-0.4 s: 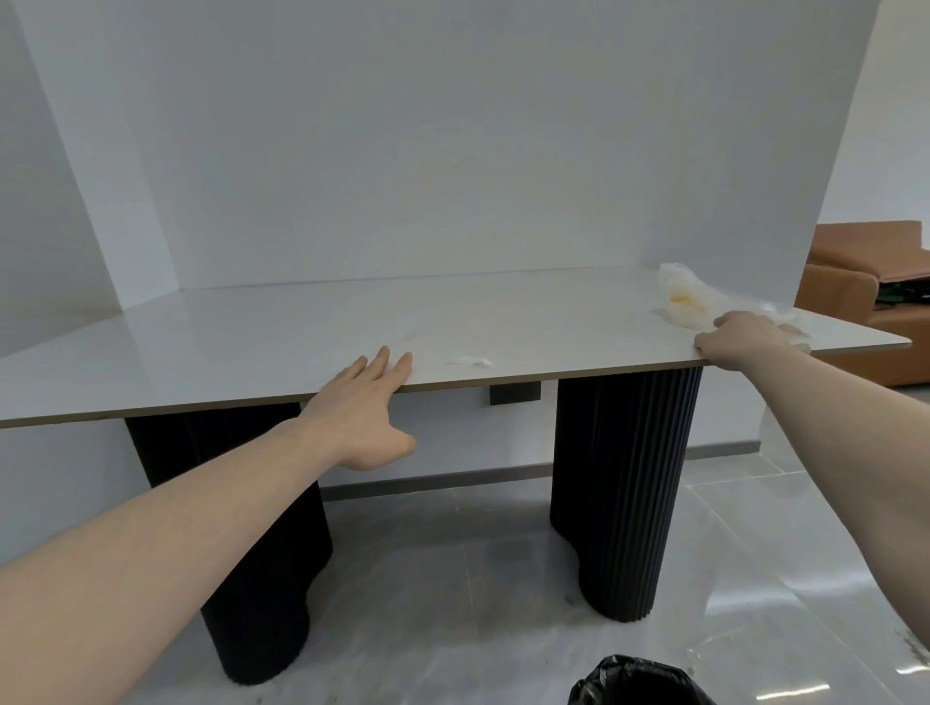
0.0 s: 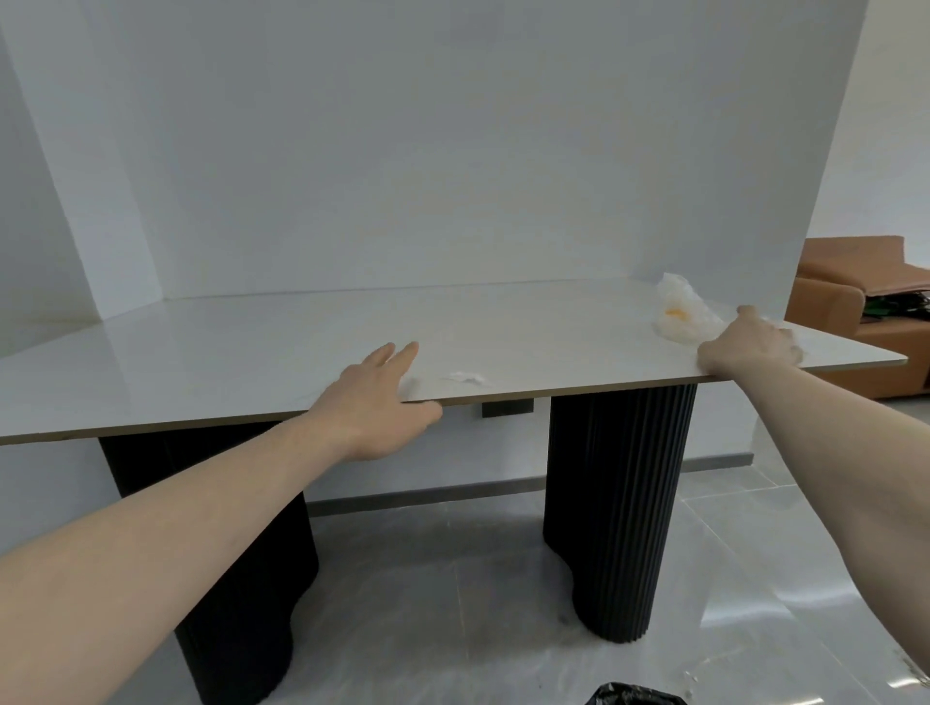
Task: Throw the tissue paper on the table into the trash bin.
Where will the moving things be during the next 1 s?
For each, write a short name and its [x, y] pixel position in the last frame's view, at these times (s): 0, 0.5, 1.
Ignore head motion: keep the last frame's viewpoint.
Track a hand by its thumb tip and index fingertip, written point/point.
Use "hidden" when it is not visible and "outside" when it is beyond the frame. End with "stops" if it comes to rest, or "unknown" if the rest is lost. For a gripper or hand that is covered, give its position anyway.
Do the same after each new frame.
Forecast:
small white tissue scrap: [466, 378] [475, 386] [209, 564]
crumpled tissue with orange stain: [684, 313] [618, 320] [356, 372]
left hand: [430, 407]/[416, 340] [465, 380]/[472, 379] [197, 551]/[201, 561]
right hand: [716, 363]/[740, 325] [657, 340]/[655, 318] [393, 402]/[403, 365]

